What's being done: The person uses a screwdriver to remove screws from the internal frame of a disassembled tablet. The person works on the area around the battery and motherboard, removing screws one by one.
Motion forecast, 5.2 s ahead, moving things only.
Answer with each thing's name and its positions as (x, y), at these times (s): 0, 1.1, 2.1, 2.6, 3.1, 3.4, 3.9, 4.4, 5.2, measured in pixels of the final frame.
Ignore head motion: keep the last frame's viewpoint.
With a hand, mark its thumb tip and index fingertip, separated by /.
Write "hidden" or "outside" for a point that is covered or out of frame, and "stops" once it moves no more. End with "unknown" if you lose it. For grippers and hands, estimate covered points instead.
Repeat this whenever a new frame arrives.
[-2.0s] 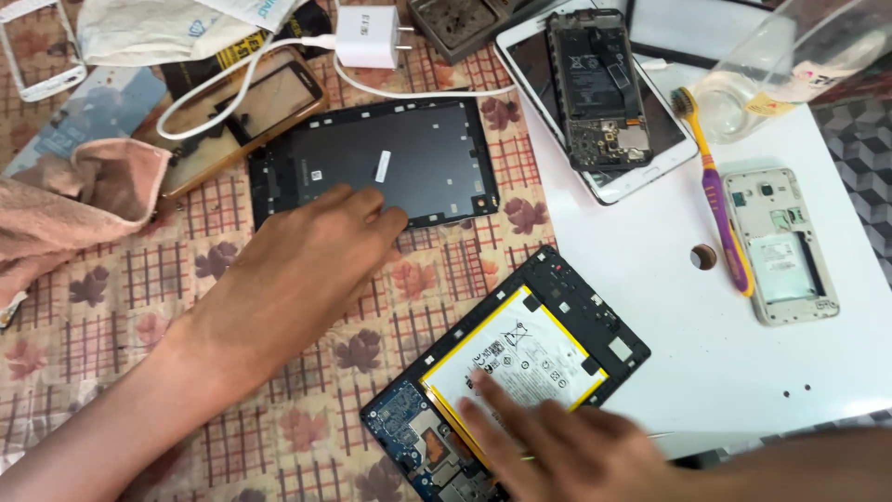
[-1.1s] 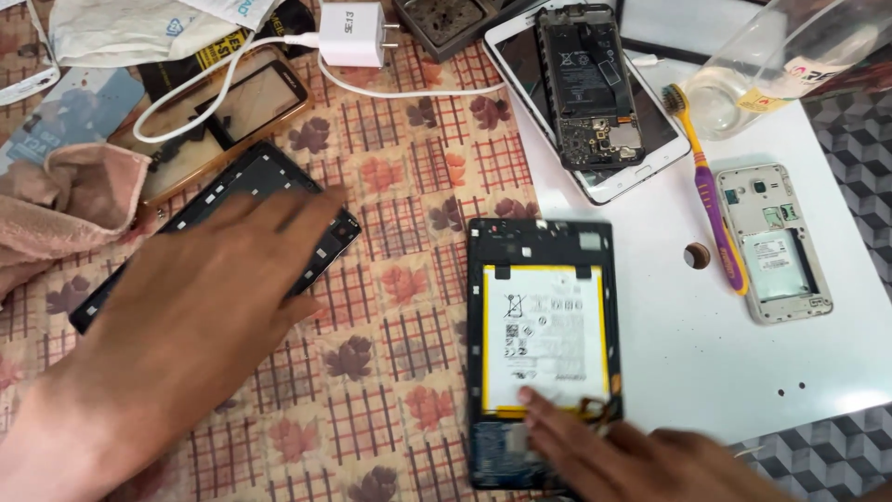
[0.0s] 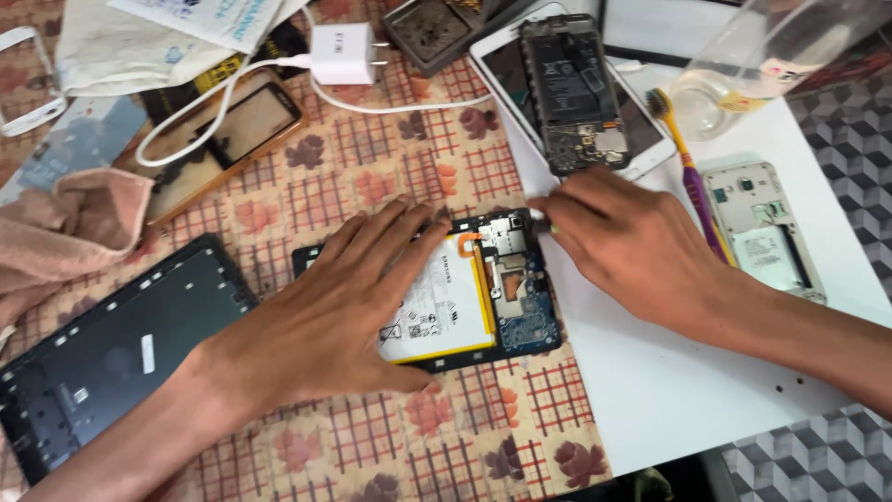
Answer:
black and green precision screwdriver: (548, 224) (587, 168) (593, 194) (588, 197) (560, 185) (535, 215) (544, 205) (541, 206) (552, 198)
opened tablet with yellow-edged battery: (426, 296) (407, 274) stops
left hand: (435, 394)/(443, 221) (450, 344)/(436, 224) (444, 303)/(450, 276) (440, 302)/(448, 277) (444, 300)/(467, 259) (444, 302)/(468, 259) (442, 304)/(475, 257) (430, 314)/(470, 293) (432, 317)/(471, 290)
right hand: (567, 233)/(543, 205) (579, 204)/(627, 109) (576, 228)/(648, 159) (575, 230)/(640, 159) (558, 218)/(594, 140) (531, 250)/(560, 180) (534, 239)/(568, 162) (553, 233)/(573, 170) (561, 238)/(590, 176)

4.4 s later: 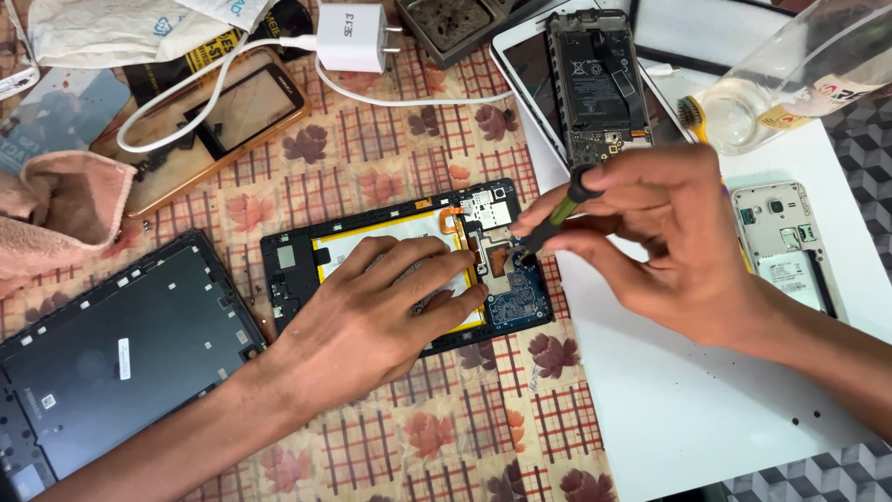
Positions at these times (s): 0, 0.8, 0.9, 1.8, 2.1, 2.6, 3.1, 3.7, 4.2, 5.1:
black and green precision screwdriver: (557, 216) (569, 207) (565, 211) (581, 202) (582, 204) (586, 243) (559, 271) (550, 268) hidden hidden
right hand: (566, 244)/(598, 181) (573, 249)/(615, 188) (562, 250)/(609, 180) (572, 235)/(630, 168) (570, 236)/(631, 166) (560, 263)/(540, 224) (564, 280)/(528, 258) (583, 247)/(545, 243) (565, 254)/(546, 244) (570, 251)/(541, 249)

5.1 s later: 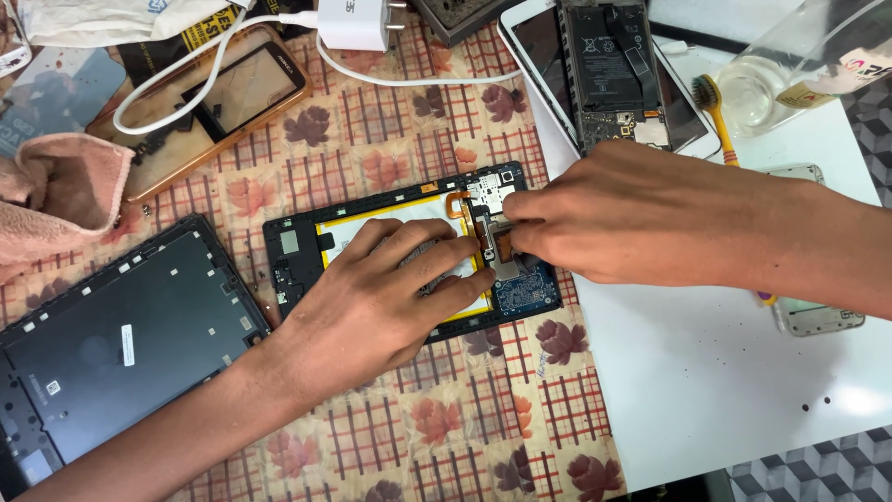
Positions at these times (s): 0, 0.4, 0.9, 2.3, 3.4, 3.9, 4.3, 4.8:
black and green precision screwdriver: hidden hidden hidden (639, 189) (614, 198) (602, 214) (583, 197) (594, 192)
left hand: (437, 310)/(485, 281) (439, 314)/(483, 281) (441, 313)/(483, 283) (432, 306)/(502, 279) (443, 315)/(510, 293) stops
right hand: (577, 236)/(547, 235) (570, 232)/(545, 223) (566, 246)/(556, 236) (608, 221)/(575, 179) (614, 225)/(691, 162) (574, 244)/(662, 167) (565, 219)/(628, 135) (594, 231)/(663, 162)

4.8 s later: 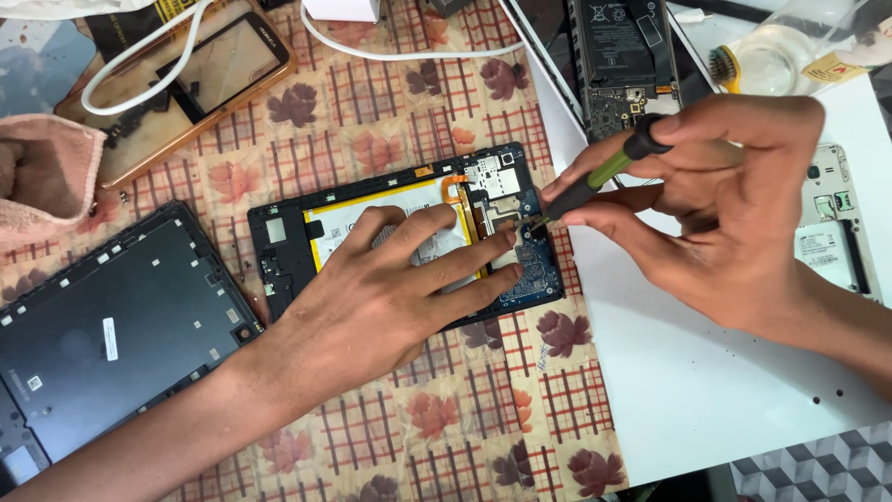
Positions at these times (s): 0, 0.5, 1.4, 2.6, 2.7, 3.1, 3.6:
black and green precision screwdriver: (599, 176) (623, 161) (633, 173) (561, 286) (567, 281) (636, 208) (622, 223)
left hand: (441, 304)/(506, 280) (439, 305)/(506, 283) (451, 289)/(504, 263) (500, 388)/(504, 364) (494, 385)/(499, 370) (502, 350)/(514, 339) (474, 308)/(499, 277)
right hand: (599, 216)/(675, 143) (606, 204)/(700, 118) (610, 217)/(711, 124) (562, 324)/(603, 237) (563, 313)/(618, 216) (613, 249)/(705, 163) (603, 264)/(686, 173)

